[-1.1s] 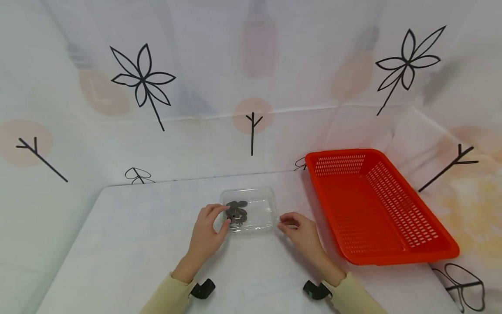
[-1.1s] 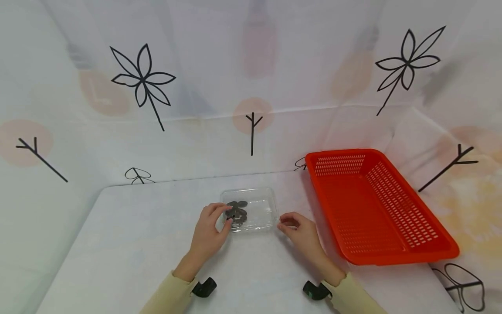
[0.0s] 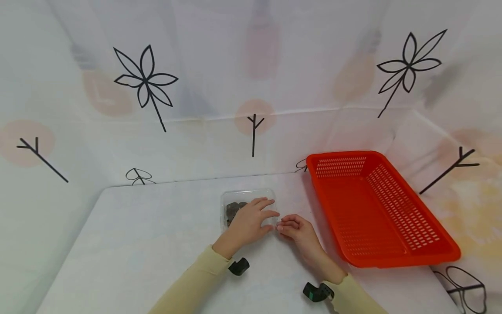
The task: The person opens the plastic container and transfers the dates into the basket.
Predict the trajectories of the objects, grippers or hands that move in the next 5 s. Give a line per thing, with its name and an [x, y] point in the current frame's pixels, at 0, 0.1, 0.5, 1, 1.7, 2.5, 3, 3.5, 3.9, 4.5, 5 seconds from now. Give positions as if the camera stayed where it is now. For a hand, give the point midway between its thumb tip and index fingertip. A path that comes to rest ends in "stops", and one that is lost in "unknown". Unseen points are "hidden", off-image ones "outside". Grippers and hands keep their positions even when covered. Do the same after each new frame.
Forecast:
left hand: [283, 222] [283, 223] [284, 220] [285, 220] [283, 222] [280, 218] [274, 214] [273, 215] [274, 215] [270, 199] [275, 210]

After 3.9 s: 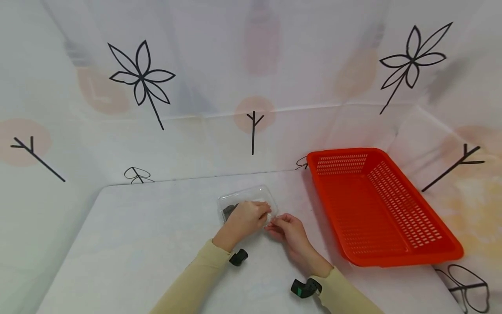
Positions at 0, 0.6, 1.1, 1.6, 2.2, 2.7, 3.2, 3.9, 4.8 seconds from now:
left hand: [274, 214] [270, 198] [275, 209] [273, 217] [240, 205] [227, 203] [220, 197] [227, 215] [226, 214]
right hand: [280, 221] [282, 222] [281, 222] [281, 221] [281, 222] [282, 225] [281, 230] [284, 230] [293, 226]

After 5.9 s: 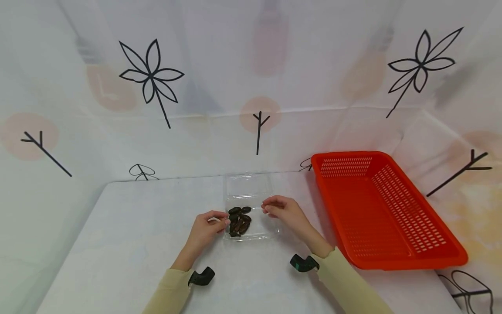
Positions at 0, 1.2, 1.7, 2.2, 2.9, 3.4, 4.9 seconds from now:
right hand: [271, 207] [244, 200] [243, 209] [243, 213] [241, 221] [241, 220] [249, 212]

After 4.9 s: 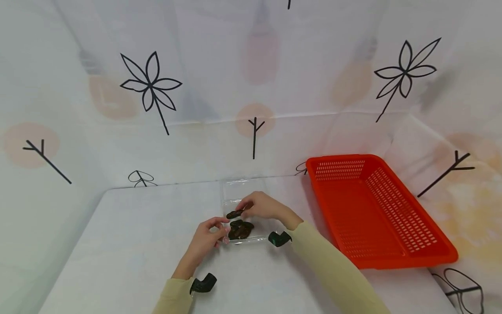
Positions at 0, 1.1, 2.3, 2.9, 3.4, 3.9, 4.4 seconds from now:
dark brown date: [237, 213] [278, 186] [342, 197] [333, 214] stops
right hand: [246, 215] [286, 188] [351, 200] [351, 200] [350, 195] [340, 192] [316, 200]

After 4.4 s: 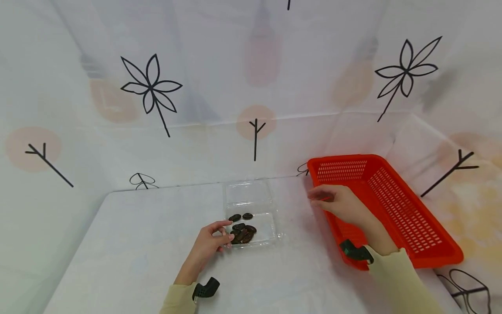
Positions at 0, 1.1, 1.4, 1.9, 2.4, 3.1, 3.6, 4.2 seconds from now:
right hand: [318, 200] [266, 209] [261, 207] [253, 208] [253, 217] [252, 224] [250, 228] [251, 229]

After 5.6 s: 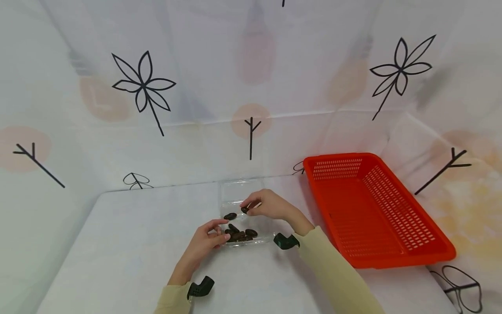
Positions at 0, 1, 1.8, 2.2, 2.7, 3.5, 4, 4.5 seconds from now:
dark brown date: [245, 209] [254, 203] [299, 195] [325, 198] [339, 204] [339, 211] [337, 216] [338, 232]
right hand: [251, 211] [260, 205] [306, 197] [334, 199] [347, 205] [346, 213] [346, 212] [346, 205]

